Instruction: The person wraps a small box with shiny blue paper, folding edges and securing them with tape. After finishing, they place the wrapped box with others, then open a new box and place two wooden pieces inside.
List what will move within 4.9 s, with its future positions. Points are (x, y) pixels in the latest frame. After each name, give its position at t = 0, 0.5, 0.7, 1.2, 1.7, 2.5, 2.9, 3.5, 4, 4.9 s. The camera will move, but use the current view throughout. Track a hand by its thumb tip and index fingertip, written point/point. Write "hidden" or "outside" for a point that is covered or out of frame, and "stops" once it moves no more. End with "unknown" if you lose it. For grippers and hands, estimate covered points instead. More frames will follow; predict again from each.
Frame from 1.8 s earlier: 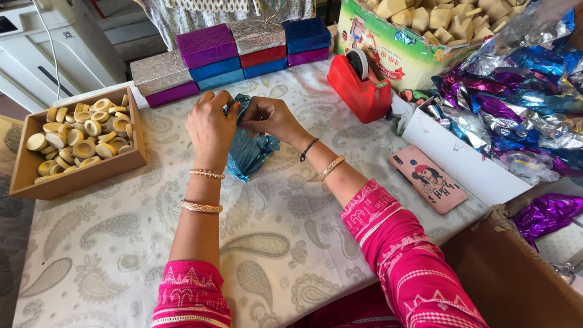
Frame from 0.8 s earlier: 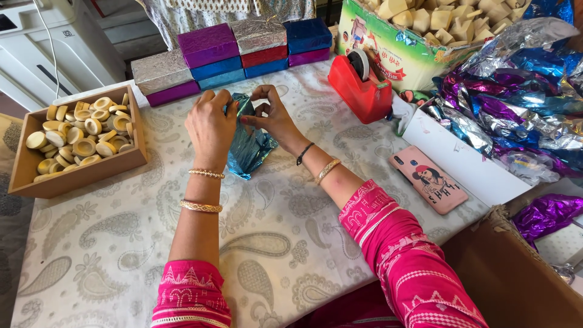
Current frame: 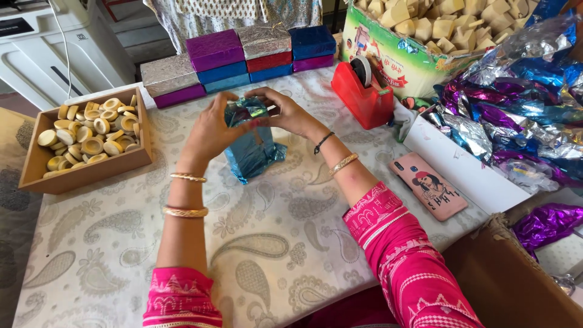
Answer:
left hand: (255, 123)/(235, 98) (246, 127)/(229, 110) (245, 126)/(232, 110) (243, 123)/(241, 111) (239, 121)/(237, 80) (235, 121)/(207, 106) (226, 116)/(214, 103) (232, 113)/(224, 108) (229, 117)/(233, 113) (223, 108)/(220, 97)
right hand: (254, 124)/(246, 96) (251, 118)/(247, 103) (249, 115)/(251, 107) (248, 108)/(256, 98) (246, 108)/(255, 85) (244, 110)/(250, 90) (243, 110)/(249, 90) (251, 99)/(253, 89) (249, 110)/(245, 86) (245, 103)/(240, 92)

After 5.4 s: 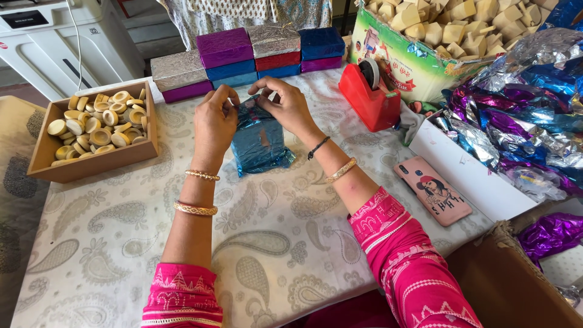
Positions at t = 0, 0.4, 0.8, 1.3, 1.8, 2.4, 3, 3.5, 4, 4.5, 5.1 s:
left hand: (232, 107)/(235, 101) (233, 107)/(238, 105) (240, 109)/(237, 99) (238, 117)/(240, 113) (245, 125)/(244, 117) (246, 129)/(254, 118) (244, 140)/(257, 119) (244, 133)/(256, 119) (250, 121)/(246, 108) (246, 122)/(243, 121) (250, 138)/(249, 117)
right hand: (258, 99)/(253, 92) (256, 99)/(259, 96) (257, 105)/(253, 96) (260, 113)/(259, 110) (263, 120)/(259, 113) (260, 114)/(260, 108) (261, 114)/(266, 111) (265, 126)/(263, 117) (264, 127)/(260, 113) (265, 123)/(261, 117) (265, 118)/(262, 109)

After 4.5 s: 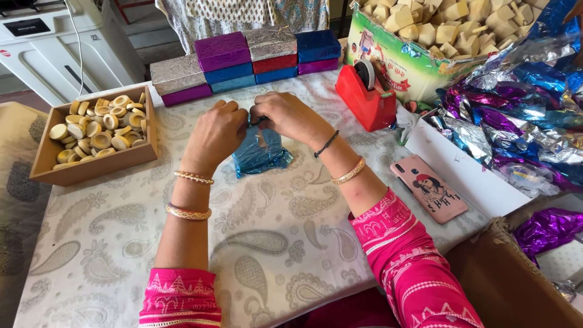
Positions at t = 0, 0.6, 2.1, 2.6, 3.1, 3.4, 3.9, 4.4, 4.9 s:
left hand: (242, 127)/(239, 126) (246, 143)/(245, 122) (241, 139)/(250, 119) (241, 138)/(250, 118) (242, 138)/(251, 117) (240, 137)/(248, 115) (243, 142)/(250, 118) (247, 142)/(249, 121) (248, 142)/(248, 126)
right hand: (261, 127)/(257, 122) (261, 122)/(258, 113) (392, 82)/(393, 85) (392, 82)/(394, 82) (393, 100)/(400, 94) (384, 104)/(385, 103) (263, 110)/(266, 97) (258, 114)/(261, 103) (257, 118)/(260, 108)

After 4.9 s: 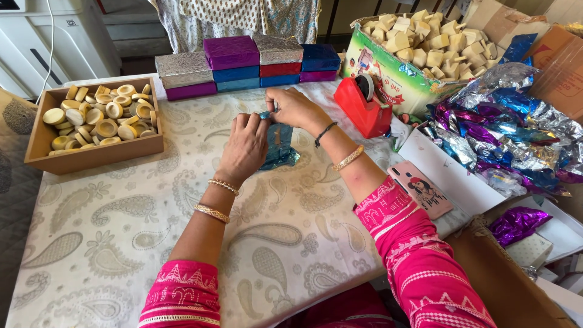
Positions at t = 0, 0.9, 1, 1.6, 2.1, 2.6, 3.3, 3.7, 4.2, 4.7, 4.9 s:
small box in shiny blue wrapping paper: (276, 141) (275, 138) (276, 138) (277, 133) (275, 133) (239, 101) (251, 92) (256, 124) (260, 126) (263, 127) (266, 126)
left hand: (264, 139)/(266, 123) (263, 136)/(267, 121) (262, 136)/(267, 121) (264, 132)/(267, 116) (272, 128)/(260, 101) (217, 101)/(190, 89) (233, 116)/(217, 104) (248, 116)/(238, 101) (253, 116)/(248, 107) (255, 116)/(249, 112) (257, 115)/(250, 112)
right hand: (270, 117)/(273, 108) (275, 123)/(276, 115) (276, 123)/(275, 115) (279, 119)/(276, 111) (280, 119)/(275, 111) (261, 153)/(264, 160) (273, 95)/(274, 72) (272, 120)/(265, 96) (268, 117)/(265, 103) (267, 113)/(271, 103) (274, 98)/(279, 94)

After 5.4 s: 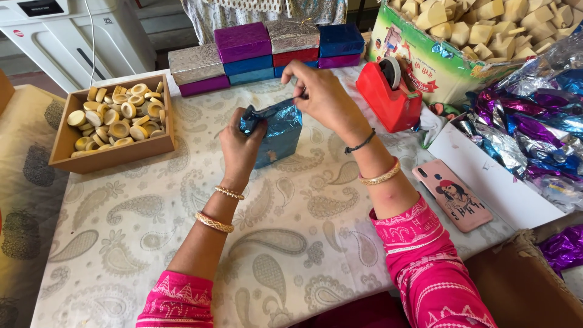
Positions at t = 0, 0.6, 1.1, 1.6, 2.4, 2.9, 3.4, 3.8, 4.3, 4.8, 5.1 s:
left hand: (264, 122)/(255, 119) (265, 121)/(255, 119) (260, 124)/(254, 119) (254, 118)/(253, 115) (248, 126)/(239, 117) (243, 108)/(230, 98) (247, 113)/(242, 110) (269, 148)/(269, 142) (277, 146)/(272, 132) (278, 151)/(276, 112) (279, 150)/(277, 119)
right hand: (294, 100)/(288, 81) (294, 94)/(291, 77) (272, 138)/(272, 131) (275, 133)/(270, 130) (271, 134)/(260, 128) (263, 135)/(260, 126) (264, 124)/(258, 122) (269, 123)/(257, 118) (275, 105)/(269, 98) (287, 110)/(286, 85) (281, 108)/(279, 89)

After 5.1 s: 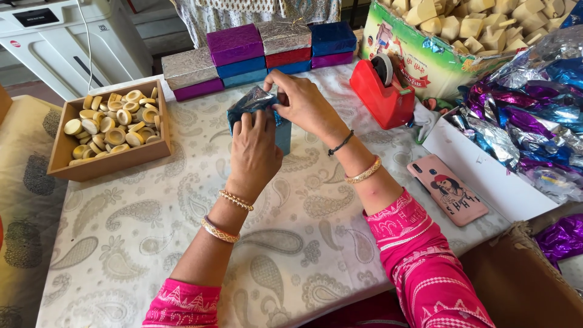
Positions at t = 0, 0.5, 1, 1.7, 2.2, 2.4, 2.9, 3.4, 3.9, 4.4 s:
left hand: (273, 148)/(269, 117) (272, 143)/(267, 110) (273, 146)/(265, 131) (274, 148)/(266, 132) (256, 127)/(249, 106) (251, 122)/(245, 103) (241, 130)/(219, 128) (240, 120)/(229, 118) (233, 123)/(227, 120) (248, 123)/(243, 120)
right hand: (273, 106)/(270, 88) (273, 102)/(269, 94) (277, 93)/(280, 90) (268, 95)/(266, 90) (267, 117)/(264, 111) (268, 123)/(252, 121) (267, 126)/(251, 124) (265, 123)/(251, 122) (265, 124)/(251, 123) (265, 122)/(253, 115)

